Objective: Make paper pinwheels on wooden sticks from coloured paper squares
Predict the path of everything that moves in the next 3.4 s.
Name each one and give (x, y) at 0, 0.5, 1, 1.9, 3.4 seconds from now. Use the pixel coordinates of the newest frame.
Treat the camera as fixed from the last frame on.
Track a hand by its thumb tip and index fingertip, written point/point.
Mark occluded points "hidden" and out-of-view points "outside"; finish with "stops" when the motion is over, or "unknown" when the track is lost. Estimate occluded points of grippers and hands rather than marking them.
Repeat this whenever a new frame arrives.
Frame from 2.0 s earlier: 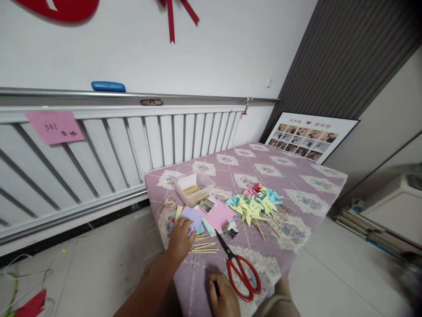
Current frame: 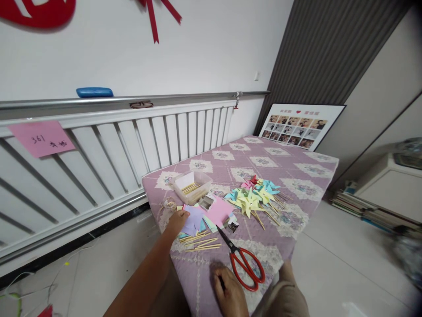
purple paper square: (193, 218) (193, 215) (194, 213) hidden (218, 286)
left hand: (187, 213)/(190, 217) (198, 226)/(192, 212) (200, 222)/(192, 213) unknown
right hand: (216, 275)/(214, 279) (217, 274)/(213, 279) (216, 274)/(213, 279) (217, 274)/(214, 278) (230, 284)/(220, 276)

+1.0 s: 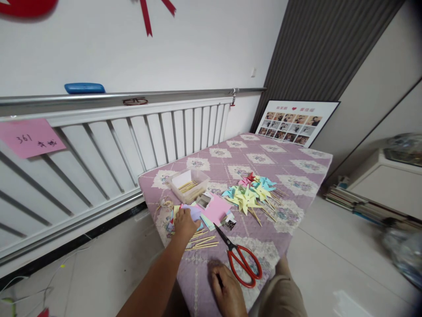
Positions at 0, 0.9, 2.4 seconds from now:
purple paper square: (191, 211) hidden (216, 285)
right hand: (214, 272)/(211, 277) (215, 272)/(212, 277) (228, 283)/(218, 275)

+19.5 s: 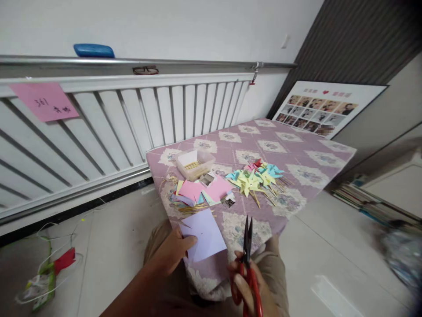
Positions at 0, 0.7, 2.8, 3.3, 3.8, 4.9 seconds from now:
purple paper square: (202, 234) (220, 241) (208, 226) (211, 227) (199, 216) (212, 239)
red-handled scissors: (246, 267) (245, 259) hidden hidden (223, 258) (247, 210)
left hand: (198, 240)/(199, 238) (206, 239)/(217, 237) (209, 229)/(208, 228) (215, 234)/(212, 234) (202, 235)/(199, 224) (210, 241)/(211, 240)
right hand: (235, 270)/(235, 254) (230, 251)/(233, 237) unknown

